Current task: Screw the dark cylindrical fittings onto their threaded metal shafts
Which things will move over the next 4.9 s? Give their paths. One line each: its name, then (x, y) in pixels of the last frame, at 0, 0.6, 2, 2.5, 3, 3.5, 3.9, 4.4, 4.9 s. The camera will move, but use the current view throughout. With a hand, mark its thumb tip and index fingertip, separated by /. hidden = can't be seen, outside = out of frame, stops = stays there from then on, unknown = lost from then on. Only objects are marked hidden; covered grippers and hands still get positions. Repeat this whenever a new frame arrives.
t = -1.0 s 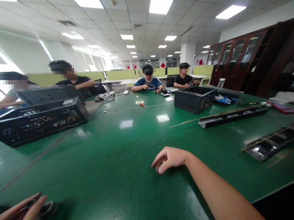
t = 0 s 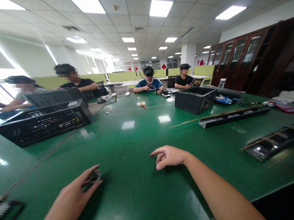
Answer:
dark cylindrical fitting with threaded metal shaft: (93, 178) (148, 160) (146, 161) stops
left hand: (109, 176)/(109, 162) (146, 164)/(148, 150) (148, 166)/(148, 152) stops
right hand: (158, 173)/(150, 158) (153, 164)/(151, 158) stops

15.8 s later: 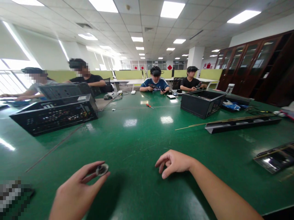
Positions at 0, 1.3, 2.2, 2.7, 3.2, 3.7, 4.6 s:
dark cylindrical fitting with threaded metal shaft: (102, 170) (151, 163) stops
left hand: (108, 172)/(104, 165) (152, 168)/(155, 159) stops
right hand: (162, 181)/(155, 169) (157, 164)/(156, 165) stops

